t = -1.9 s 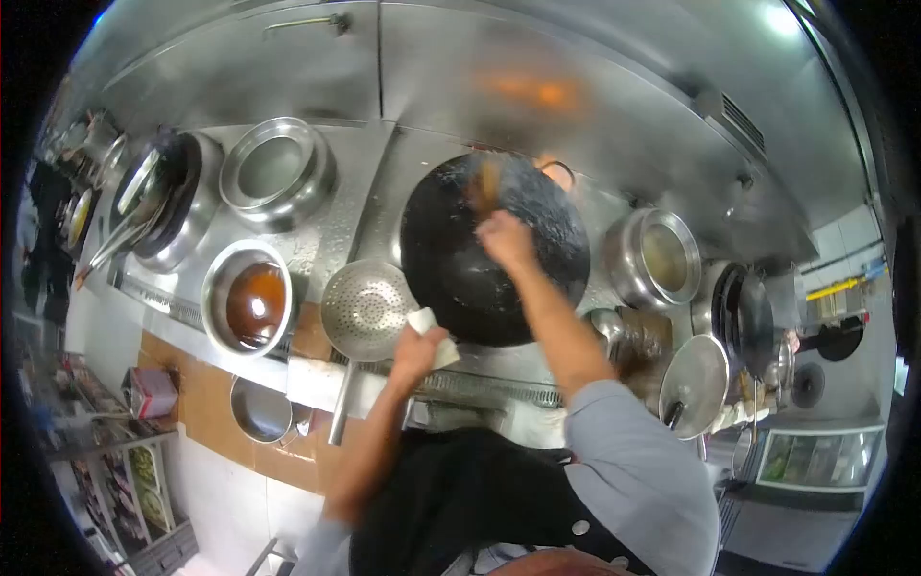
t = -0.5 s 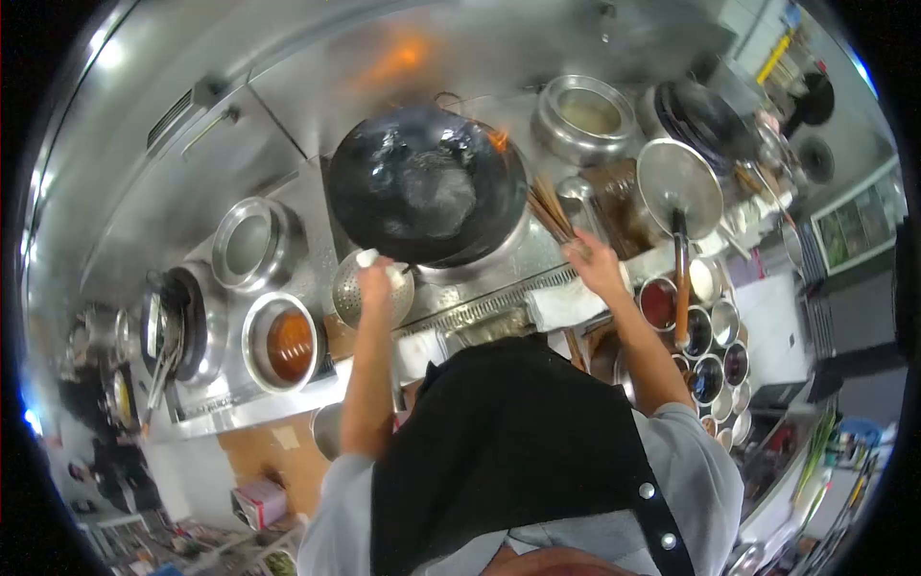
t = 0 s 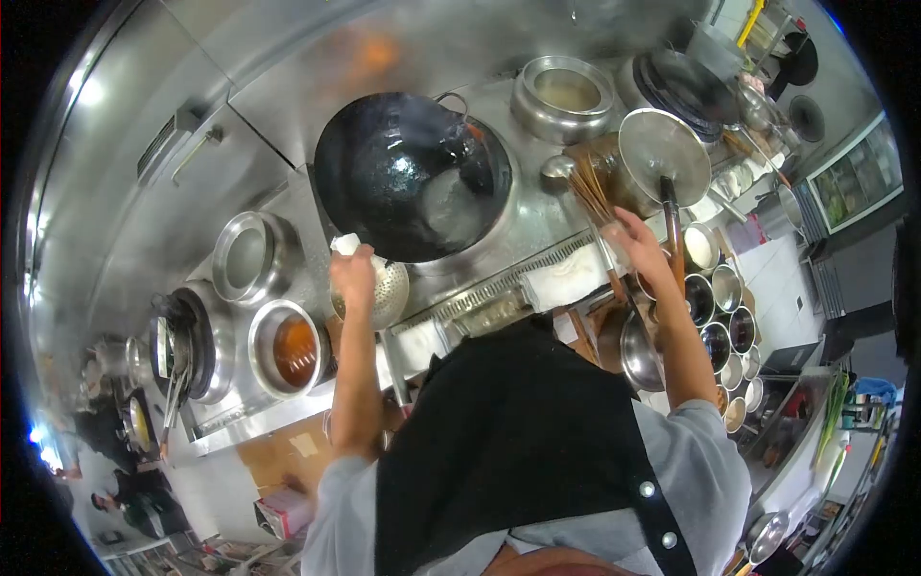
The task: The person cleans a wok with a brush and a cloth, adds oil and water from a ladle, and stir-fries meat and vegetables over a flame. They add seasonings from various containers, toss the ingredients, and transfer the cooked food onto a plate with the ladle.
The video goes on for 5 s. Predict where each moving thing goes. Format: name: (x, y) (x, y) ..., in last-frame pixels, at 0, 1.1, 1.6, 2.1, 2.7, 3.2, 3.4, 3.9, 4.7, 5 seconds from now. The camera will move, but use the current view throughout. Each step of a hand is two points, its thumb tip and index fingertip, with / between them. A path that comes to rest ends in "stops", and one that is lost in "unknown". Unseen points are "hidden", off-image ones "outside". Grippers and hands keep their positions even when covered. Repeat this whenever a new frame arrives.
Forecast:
black wok: (407, 177) (422, 183) (428, 174) stops
bamboo wok brush: (597, 206) (548, 235) (544, 228) stops
folded white cloth: (350, 248) (409, 265) (416, 317) (372, 472) (437, 512) (444, 515) (451, 499) (467, 445) outside outside
long steel ladle with wooden grip: (599, 242) (599, 242) (594, 222) (459, 238) (327, 346) (330, 350) (361, 323) (510, 183) (493, 219) (393, 299)
left hand: (366, 249)/(360, 248) (417, 254)/(415, 257) (428, 313)/(415, 310) (386, 474)/(379, 473) (441, 505)/(444, 507) (449, 507)/(450, 514) (463, 494)/(460, 499) (480, 443)/(470, 440) outside outside
right hand: (612, 232)/(616, 213) (577, 248)/(577, 235) (602, 263)/(606, 257) (449, 330)/(447, 311) (329, 384)/(329, 380) (331, 383)/(332, 380) (376, 345)/(368, 349) (521, 221)/(519, 213) (515, 303)/(506, 281) (414, 378)/(413, 377)

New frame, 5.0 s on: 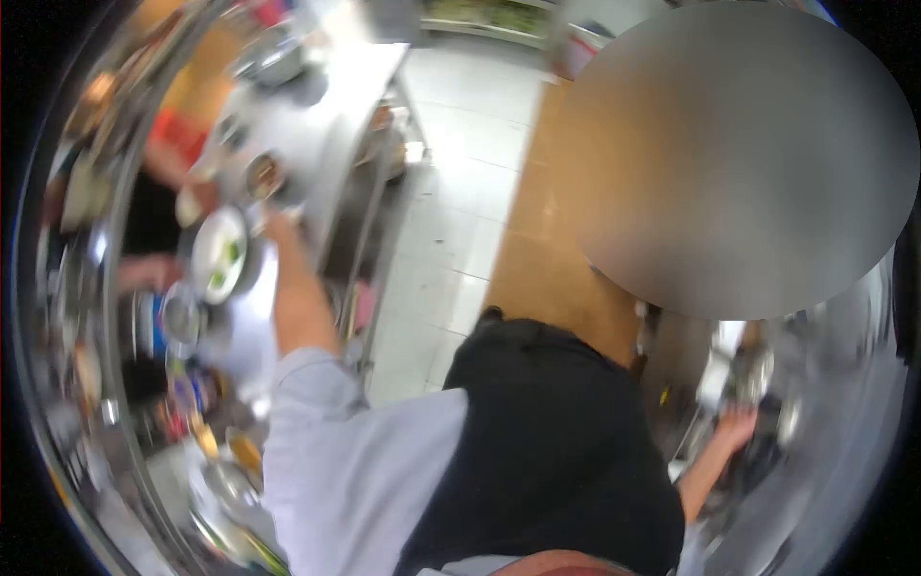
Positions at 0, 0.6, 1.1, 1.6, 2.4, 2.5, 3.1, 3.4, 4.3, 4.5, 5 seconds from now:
folded white cloth: (262, 217) (349, 221) (483, 295) (582, 214) (792, 420) (790, 444) (777, 424) (786, 423) (796, 461) (795, 401) (633, 242)
long steel ladle with wooden grip: (770, 419) (716, 296) (704, 276) (739, 296) (772, 493) (765, 504) (747, 506) (759, 509) (716, 506) (718, 501) (708, 483)
small steel bowl: (265, 176) (366, 180) (534, 271) (627, 229) (779, 448) (777, 462) (768, 452) (781, 451) (797, 476) (791, 427) (676, 270)
meat and vegetable pieces: (266, 177) (362, 184) (520, 277) (612, 231) (771, 438) (765, 452) (757, 447) stops
left hand: (270, 199)/(278, 205) (355, 201)/(351, 209) (498, 289)/(487, 279) (591, 224)/(588, 214) (783, 429)/(790, 414) (784, 444)/(794, 437) (771, 434)/(773, 421) (780, 436)/(781, 426) (796, 455)/(804, 462) (786, 412)/(795, 398) (645, 254)/(640, 249)
right hand: (753, 408)/(745, 397) (705, 309)/(705, 313) (694, 289)/(692, 289) (731, 323)/(726, 314) (755, 504)/(758, 494) (749, 512)/(752, 503) (731, 516)/(734, 508) (737, 516)/(742, 515) (679, 522)/(697, 521) (681, 517)/(700, 517) (681, 489)/(698, 493)

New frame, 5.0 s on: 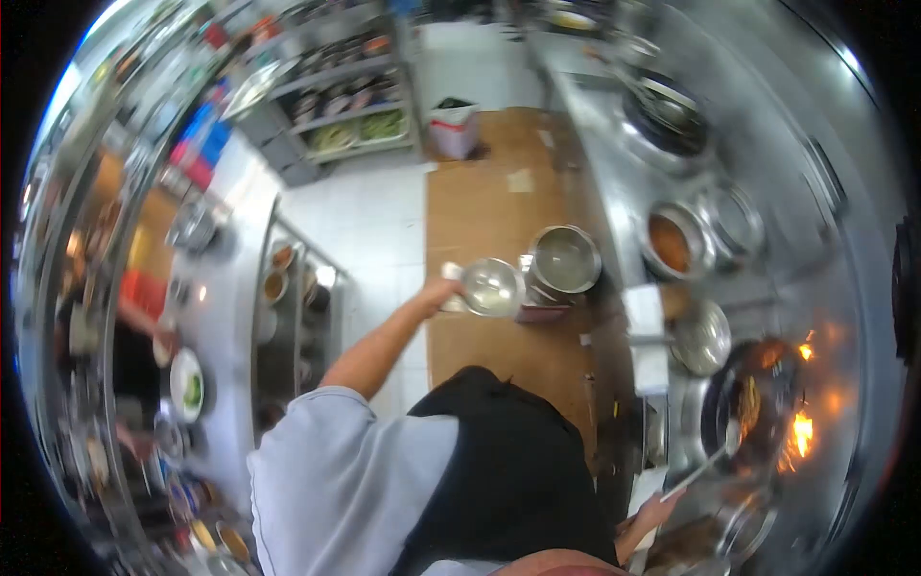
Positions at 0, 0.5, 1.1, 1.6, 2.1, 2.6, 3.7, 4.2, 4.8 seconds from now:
folded white cloth: (452, 284) (240, 367) (465, 331) (611, 398) (704, 400) (725, 407) (597, 491) (588, 481) (601, 488)
long steel ladle with wooden grip: (695, 474) (703, 455) (695, 470) (742, 460) (743, 439) (749, 441) outside outside outside
small steel bowl: (492, 288) (229, 345) hidden hidden hidden hidden hidden hidden hidden
left hand: (466, 289)/(466, 287) (231, 356)/(239, 362) (471, 337)/(469, 334) (604, 412)/(610, 398) (720, 390)/(708, 405) (733, 411)/(730, 411) (596, 501)/(598, 497) (589, 489)/(593, 485) (597, 500)/(596, 495)
right hand: (658, 494)/(685, 489) (649, 465)/(678, 456) (662, 493)/(687, 482) (717, 475)/(736, 472) (717, 457)/(736, 456) (716, 447)/(733, 456) outside outside outside

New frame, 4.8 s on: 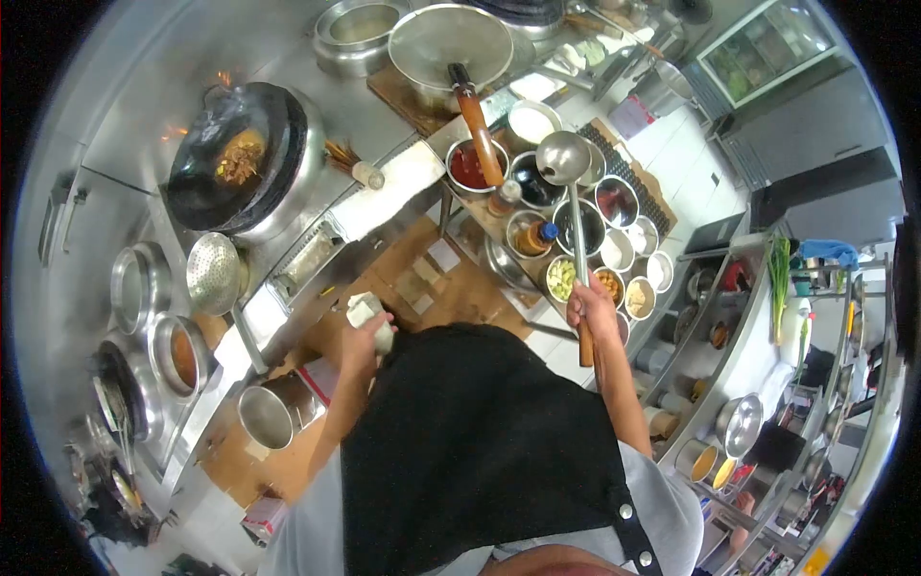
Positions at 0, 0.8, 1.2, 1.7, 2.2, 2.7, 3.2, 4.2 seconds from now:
folded white cloth: (370, 318) (261, 312) (317, 335) (350, 360) (369, 349) (366, 333) (319, 287) (230, 225)
long steel ladle with wooden grip: (577, 238) (261, 150) (410, 164) (597, 307) (594, 303) (599, 295) (406, 132) (244, 147)
left hand: (383, 313)/(382, 309) (271, 320)/(264, 310) (326, 346)/(321, 342) (366, 369)/(359, 357) (379, 365)/(368, 352) (375, 347)/(362, 337) (325, 297)/(317, 290) (225, 216)/(229, 217)
right hand: (575, 284)/(572, 274) (278, 202)/(280, 170) (413, 238)/(421, 199) (585, 351)/(592, 326) (584, 340)/(587, 321) (591, 332)/(586, 323) (400, 228)/(419, 186) (264, 164)/(258, 138)

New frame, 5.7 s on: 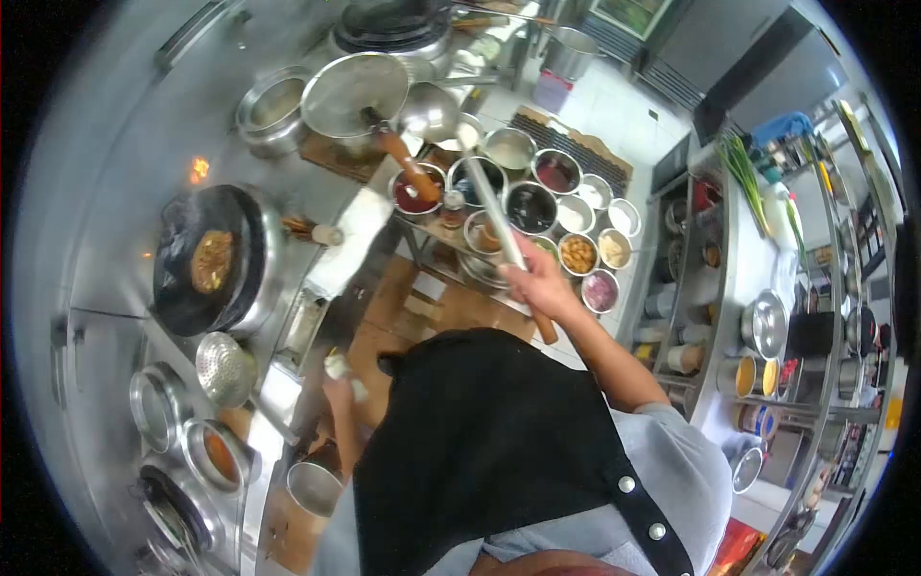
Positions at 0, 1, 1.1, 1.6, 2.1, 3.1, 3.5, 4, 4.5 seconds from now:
folded white cloth: (341, 372) (380, 395) (380, 393) (329, 403) (346, 438) (336, 435) (332, 434) (343, 375) (365, 287)
long steel ladle with wooden grip: (489, 206) (594, 204) (567, 189) (238, 203) (218, 274) (263, 130) (286, 182) (334, 209) (467, 115)
left hand: (346, 367)/(345, 366) (393, 397)/(381, 395) (393, 396)/(379, 393) (339, 404)/(335, 407) (353, 433)/(351, 442) (359, 415)/(359, 419) (334, 427)/(334, 428) (351, 419)/(346, 421) (374, 277)/(370, 280)
right hand: (502, 270)/(505, 231) (593, 242)/(594, 223) (577, 241)/(576, 218) (266, 236)/(258, 206) (240, 286)/(231, 262) (270, 152)/(271, 126) (309, 223)/(308, 192) (352, 236)/(345, 204) (497, 168)/(497, 133)

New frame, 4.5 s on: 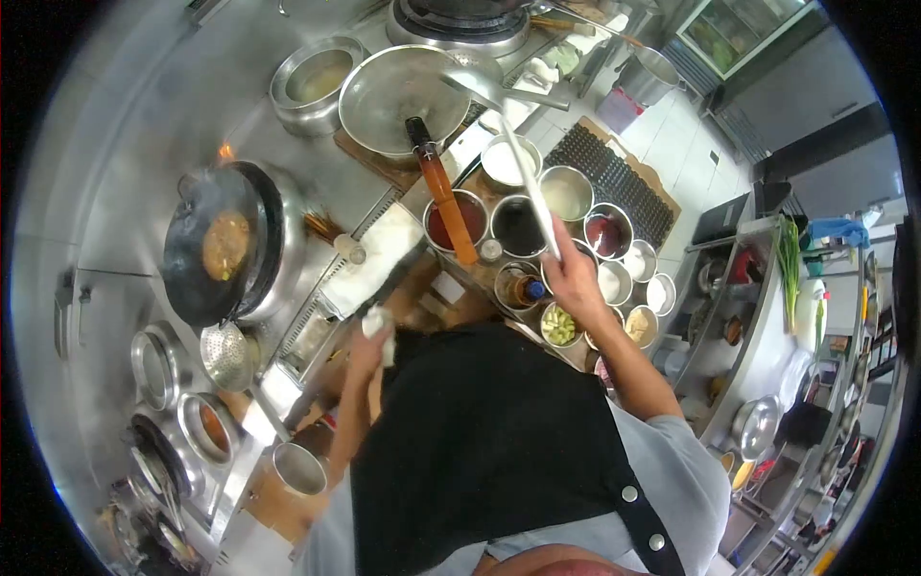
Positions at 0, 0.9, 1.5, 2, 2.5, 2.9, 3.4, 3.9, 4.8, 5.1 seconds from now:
black wok: (214, 245) (214, 245) (214, 245) (214, 245) (214, 245) (215, 253) (215, 260) (216, 273) (211, 267) (210, 291)
folded white cloth: (378, 330) (476, 157) (458, 192) (355, 358) (237, 353) (224, 324) (216, 338) (222, 351) (212, 347) (210, 370)
long steel ladle with wooden grip: (528, 180) (540, 206) (534, 207) (538, 187) (275, 255) (188, 279) (166, 303) (181, 290) (185, 283) (192, 282)
meat and vegetable pieces: (226, 245) (226, 245) (226, 245) (226, 245) (226, 245) (226, 245) (226, 258) (221, 269) (236, 270) (226, 286)
left hand: (389, 324)/(385, 321) (485, 167)/(473, 161) (456, 203)/(444, 192) (368, 356)/(353, 349) (211, 353)/(232, 342) (220, 318)/(224, 316) (213, 332)/(216, 329) (217, 345)/(220, 342) (208, 340)/(212, 340) (205, 361)/(211, 358)
right hand: (546, 258)/(558, 213) (553, 253)/(561, 228) (542, 249)/(547, 230) (559, 247)/(553, 217) (299, 281)/(300, 259) (207, 310)/(205, 276) (187, 331)/(183, 298) (208, 323)/(202, 288) (212, 317)/(203, 281) (218, 317)/(209, 280)

